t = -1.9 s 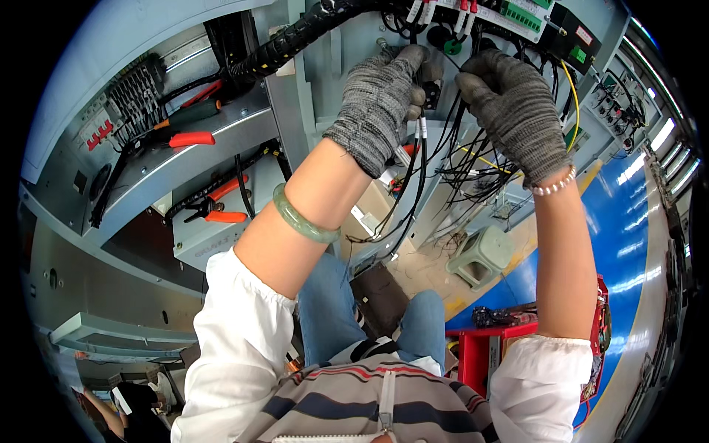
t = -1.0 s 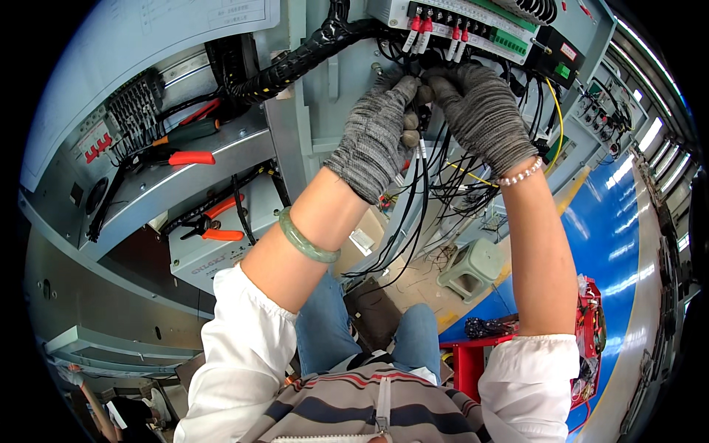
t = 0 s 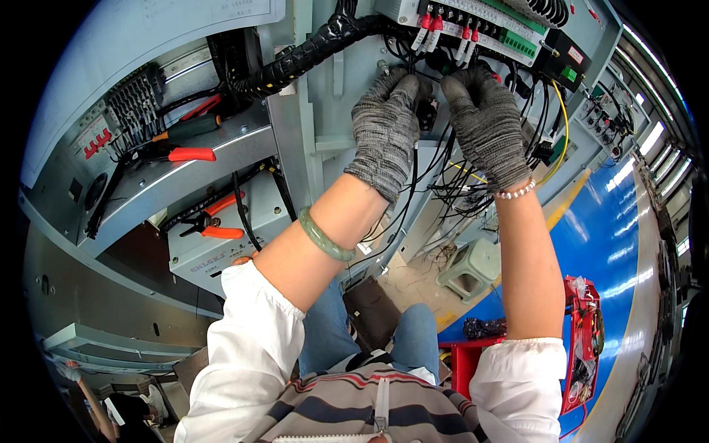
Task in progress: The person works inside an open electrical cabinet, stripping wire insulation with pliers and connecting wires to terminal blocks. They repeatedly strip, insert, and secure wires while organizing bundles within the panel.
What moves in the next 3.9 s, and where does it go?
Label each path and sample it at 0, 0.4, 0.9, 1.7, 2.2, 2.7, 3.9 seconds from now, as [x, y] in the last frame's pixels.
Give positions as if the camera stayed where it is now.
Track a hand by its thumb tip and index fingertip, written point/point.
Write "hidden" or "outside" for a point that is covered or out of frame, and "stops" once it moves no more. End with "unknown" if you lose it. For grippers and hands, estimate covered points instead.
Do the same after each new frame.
left hand: [415, 80]/[410, 75] [419, 78]/[414, 73] [409, 77]/[406, 68] [400, 88]/[400, 75] [404, 77]/[402, 65] [399, 76]/[402, 66] [415, 80]/[415, 72]
right hand: [444, 82]/[450, 86] [446, 84]/[450, 89] [417, 67]/[438, 66] [394, 75]/[407, 67] [406, 69]/[414, 62] [393, 76]/[407, 66] [460, 74]/[446, 94]

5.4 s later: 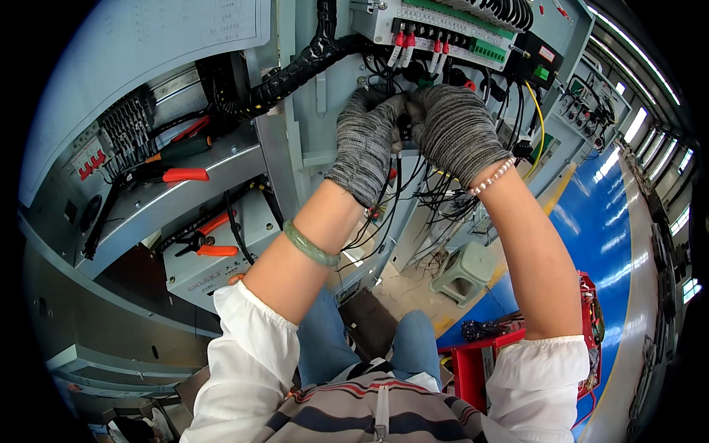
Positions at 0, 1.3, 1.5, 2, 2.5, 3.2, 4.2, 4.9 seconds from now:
left hand: [403, 102]/[394, 95] [405, 82]/[399, 83] [401, 84]/[397, 82] [398, 86]/[396, 78] [396, 85]/[393, 75] [395, 82]/[395, 77] [383, 76]/[394, 79] [388, 89]/[394, 82]
right hand: [415, 114]/[418, 110] [463, 94]/[451, 98] [449, 80]/[443, 77] [430, 86]/[415, 76] [408, 79]/[418, 81] [420, 78]/[424, 83] [415, 86]/[424, 88] [398, 85]/[402, 81]

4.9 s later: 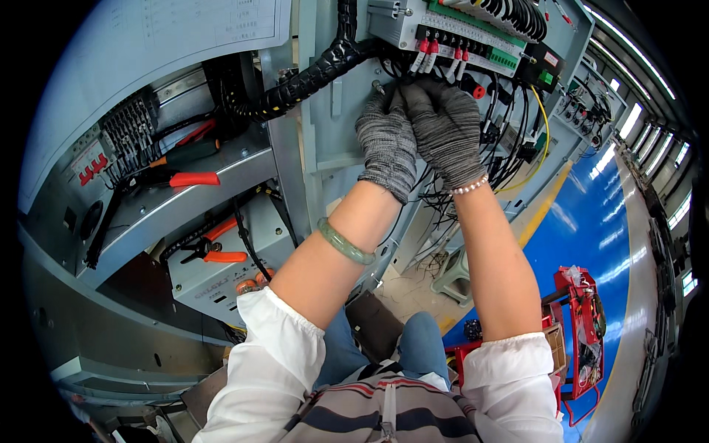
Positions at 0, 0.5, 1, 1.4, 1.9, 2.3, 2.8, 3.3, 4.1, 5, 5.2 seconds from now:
long black wire pair with white labels: hidden [407, 180] [399, 149] [416, 155] [453, 135] [453, 138] [488, 88] [463, 133] [452, 142] stops
shorter black wire pair with white labels: hidden hidden [391, 179] [398, 154] [396, 169] [394, 169] [406, 130] [402, 139] [407, 145] hidden hidden
left hand: [397, 92]/[401, 85] [400, 89]/[400, 86] [389, 99]/[398, 100] [401, 116]/[401, 108] [404, 113]/[400, 112] [400, 115]/[397, 113] [407, 113]/[403, 110] [403, 142]/[394, 138] [405, 149]/[397, 143] [175, 303]/[163, 292] [106, 293]/[83, 288]
right hand: [410, 88]/[412, 85] [442, 123]/[439, 127] [392, 168]/[400, 160] [419, 171]/[414, 172] [438, 147]/[432, 135] [418, 119]/[418, 104] [434, 86]/[423, 79] [412, 117]/[410, 115] [489, 129]/[484, 116] [101, 254]/[96, 240] [94, 259]/[87, 241]

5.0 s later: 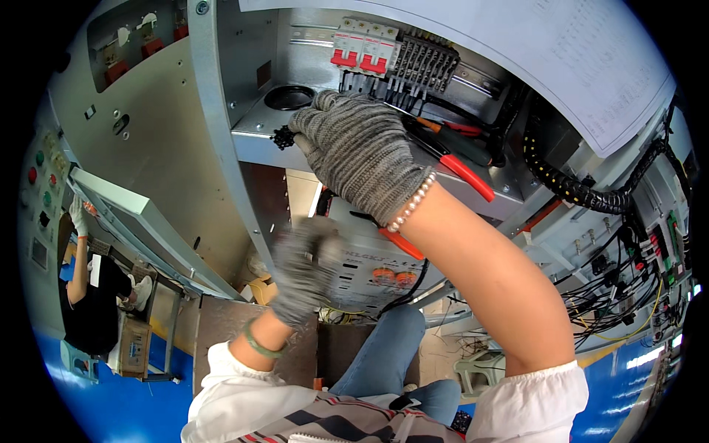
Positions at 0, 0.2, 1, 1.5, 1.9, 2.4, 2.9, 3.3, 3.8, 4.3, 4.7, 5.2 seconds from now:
thin black cable tie: hidden hidden hidden [523, 308] [538, 305] [560, 294] [580, 288] [590, 276] [585, 266] [586, 262] [588, 259] [588, 255]
shorter black wire pair with white labels: hidden hidden [577, 270] [577, 270] [577, 270] [577, 270] [574, 268] [581, 258] [585, 257] [585, 253] stops
left hand: [340, 248]/[338, 229] [267, 176]/[240, 148] [344, 215]/[339, 191] [516, 310]/[522, 300] [528, 311]/[533, 304] [552, 283]/[553, 279] [578, 277]/[575, 253] [586, 262]/[580, 258] [584, 262]/[579, 262] [581, 256]/[578, 254] stops
right hand: [307, 140]/[307, 122] [285, 136]/[288, 112] [448, 281]/[448, 257] [526, 321]/[539, 292] [536, 318]/[547, 294] [564, 311]/[568, 304] [582, 306]/[584, 302] [589, 290]/[589, 290] [590, 271]/[589, 267] [589, 273]/[588, 268] [592, 272]/[590, 271] [591, 266]/[588, 264]

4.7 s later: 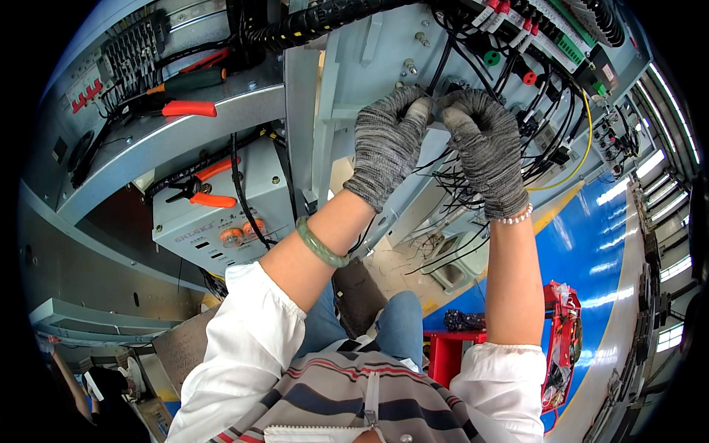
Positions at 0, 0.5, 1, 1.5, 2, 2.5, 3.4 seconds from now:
shorter black wire pair with white labels: [429, 94] [431, 92] [446, 57] [431, 91] [435, 86] [432, 81] [422, 107]
left hand: [425, 103]/[425, 102] [427, 104]/[424, 99] [419, 110]/[417, 99] [429, 100]/[427, 96] [434, 98]/[427, 93] [433, 88]/[422, 84] [423, 109]/[415, 89]
right hand: [446, 113]/[446, 114] [438, 105]/[439, 107] [420, 88]/[424, 78] [464, 93]/[458, 108] [440, 101]/[450, 94] [452, 106]/[439, 83] [450, 124]/[446, 110]

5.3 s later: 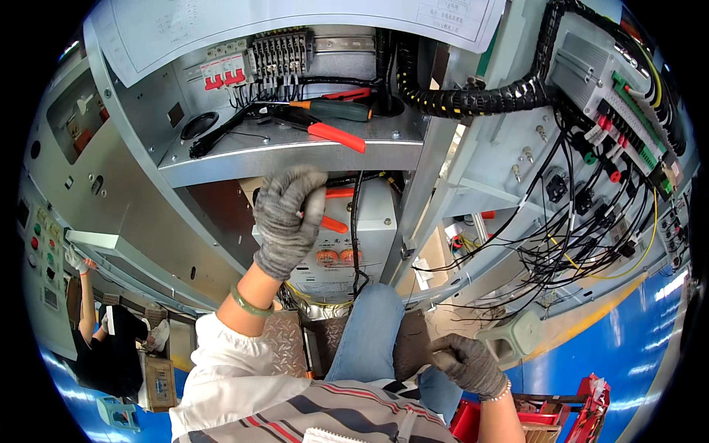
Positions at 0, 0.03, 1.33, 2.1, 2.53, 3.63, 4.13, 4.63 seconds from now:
orange-handled wire stripper: [328, 217] [328, 217] [498, 301] [532, 214] [531, 199] [489, 260] [589, 196] [575, 160]
thin black cable tie: hidden hidden hidden [557, 150] [558, 148] [554, 151] [573, 150] hidden
left hand: [329, 202]/[327, 178] [324, 210]/[321, 184] [434, 314]/[459, 305] [547, 185]/[544, 174] [555, 185]/[550, 173] [529, 157]/[527, 147] [556, 171]/[569, 155] [554, 165]/[564, 157]
right hand: [435, 359]/[434, 348] [432, 359]/[430, 348] [470, 331]/[458, 297] [505, 232]/[546, 221] [503, 219]/[544, 203] [469, 292]/[514, 252] [582, 230]/[616, 195] [575, 196]/[608, 158]

